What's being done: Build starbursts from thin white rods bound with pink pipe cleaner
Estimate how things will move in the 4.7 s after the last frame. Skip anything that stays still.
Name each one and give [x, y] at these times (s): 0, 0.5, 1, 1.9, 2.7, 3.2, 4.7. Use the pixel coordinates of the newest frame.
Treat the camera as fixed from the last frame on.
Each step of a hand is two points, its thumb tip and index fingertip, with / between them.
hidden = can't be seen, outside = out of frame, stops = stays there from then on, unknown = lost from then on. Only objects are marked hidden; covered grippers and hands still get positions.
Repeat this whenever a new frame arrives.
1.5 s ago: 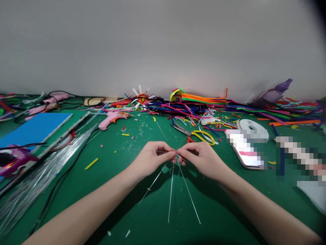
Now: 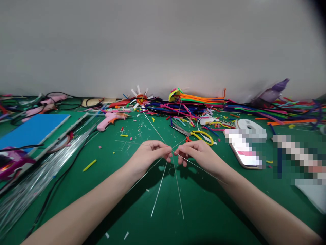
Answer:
white rod starburst: [172, 152] [168, 146] [169, 146] [169, 147] [164, 143] [166, 145] [176, 166]
left hand: [172, 149]/[170, 153] [168, 144]/[166, 149] [170, 145]/[167, 150] [169, 144]/[168, 149] [164, 141]/[163, 146] [167, 143]/[167, 150] [175, 166]/[176, 171]
right hand: [177, 148]/[175, 158] [174, 152]/[168, 157] [171, 158]/[174, 162] [173, 155]/[171, 151] [169, 158]/[165, 159] [166, 165]/[167, 168] [192, 174]/[181, 168]

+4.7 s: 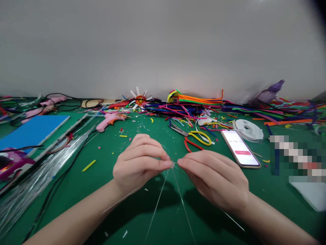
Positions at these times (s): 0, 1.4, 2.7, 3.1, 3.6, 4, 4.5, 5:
white rod starburst: [173, 164] [167, 154] [162, 157] [162, 157] [162, 157] stops
left hand: [172, 165]/[172, 169] [163, 157]/[166, 146] [157, 186]/[163, 141] [159, 184]/[167, 145] [159, 181]/[166, 144] [159, 180]/[167, 143] [162, 181]/[168, 145] [159, 173]/[163, 142]
right hand: [188, 172]/[178, 166] [176, 158]/[172, 155] [166, 196]/[162, 144] [164, 191]/[161, 145] [162, 184]/[162, 145] [162, 184]/[162, 143] [161, 187]/[163, 142] [171, 167]/[173, 161]

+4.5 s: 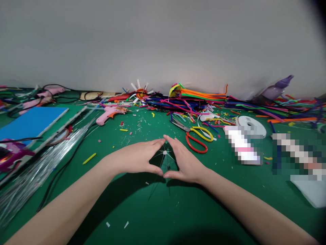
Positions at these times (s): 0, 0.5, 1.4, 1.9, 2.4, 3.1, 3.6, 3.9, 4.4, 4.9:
white rod starburst: [165, 152] [164, 155] [165, 153] [166, 156] [167, 158] [167, 146] [167, 151] [169, 152] stops
left hand: [164, 176]/[170, 140] [161, 168]/[165, 137] [166, 159]/[162, 154] [167, 162]/[163, 157] [168, 165]/[164, 159] [163, 157]/[165, 144] [162, 158]/[162, 150] [163, 161]/[162, 154] [161, 150]/[157, 145] [138, 118]/[140, 119]
right hand: [163, 182]/[165, 137] [173, 162]/[175, 156] [175, 158]/[174, 157] [176, 163]/[176, 162] [174, 166]/[174, 163] [175, 153]/[176, 151] [175, 156]/[174, 153] [176, 156]/[175, 153] [185, 147]/[178, 142] [173, 157]/[164, 154]

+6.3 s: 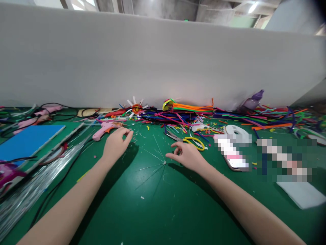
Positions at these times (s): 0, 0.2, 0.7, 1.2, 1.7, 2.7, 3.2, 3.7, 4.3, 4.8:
pink pipe cleaner: hidden hidden hidden hidden [172, 122] [157, 127] [155, 139] [155, 142] stops
left hand: [132, 132]/[131, 136] [136, 136]/[134, 136] [132, 136]/[134, 134] [135, 138]/[137, 136] [134, 138]/[136, 137] [135, 130]/[138, 128] [129, 132]/[130, 129] [129, 133]/[127, 131] stops
right hand: [167, 155]/[171, 149] [175, 158]/[175, 145] [184, 125]/[181, 125] [183, 124]/[181, 124] [185, 126]/[182, 127] [185, 130]/[181, 130] [224, 128]/[220, 130] [228, 137]/[225, 139] [223, 154]/[237, 141] [224, 154]/[235, 139]

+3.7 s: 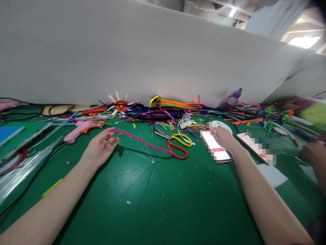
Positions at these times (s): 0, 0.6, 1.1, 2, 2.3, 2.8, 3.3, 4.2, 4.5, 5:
pink pipe cleaner: [142, 141] [142, 141] [142, 141] [139, 135] [135, 117] [160, 124] [158, 124] [159, 127] [157, 133] [160, 137]
smartphone with lit screen: [215, 147] [214, 145] [213, 144] [209, 141] [201, 132] [210, 143] stops
left hand: [111, 133]/[109, 131] [111, 132]/[109, 132] [111, 132]/[109, 131] [105, 127]/[103, 126] [99, 114]/[97, 107] [152, 122]/[146, 118] [150, 123]/[152, 127] [155, 130]/[156, 133] [157, 135]/[154, 143] [157, 134]/[157, 139]
right hand: [214, 132]/[211, 134] [209, 148]/[221, 136] [210, 149]/[220, 133] [216, 135]/[211, 130] [194, 125]/[185, 123] [162, 127]/[154, 120] [169, 127]/[162, 122] [165, 128]/[160, 127] [163, 133]/[161, 135] [165, 138]/[165, 142]

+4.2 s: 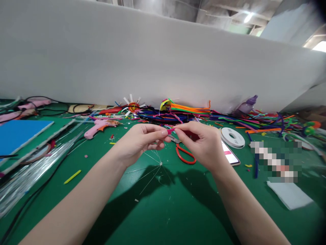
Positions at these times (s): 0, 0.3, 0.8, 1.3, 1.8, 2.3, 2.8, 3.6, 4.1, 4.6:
white rod starburst: [161, 163] [161, 163] [161, 163] [161, 163] [159, 162] [172, 132] [165, 138] [156, 151] [153, 151] [156, 151]
pink pipe cleaner: [172, 130] [170, 135] [172, 140] [164, 164] [217, 174] [176, 132] [167, 143] [194, 151] [195, 152] [184, 147]
left hand: [169, 133]/[169, 136] [170, 137]/[167, 145] [169, 136]/[169, 142] [159, 124]/[159, 130] [161, 126]/[161, 133] [118, 105]/[124, 110] [154, 143]/[160, 143] [152, 147]/[157, 150] [151, 149]/[151, 149] [155, 150]/[155, 147]
right hand: [178, 131]/[173, 130] [176, 135]/[173, 138] [177, 141]/[176, 145] [165, 162]/[169, 167] [162, 158]/[162, 163] [180, 133]/[177, 134] [172, 144]/[167, 143] [162, 161]/[157, 157] [163, 161]/[157, 158] [167, 146]/[165, 146]

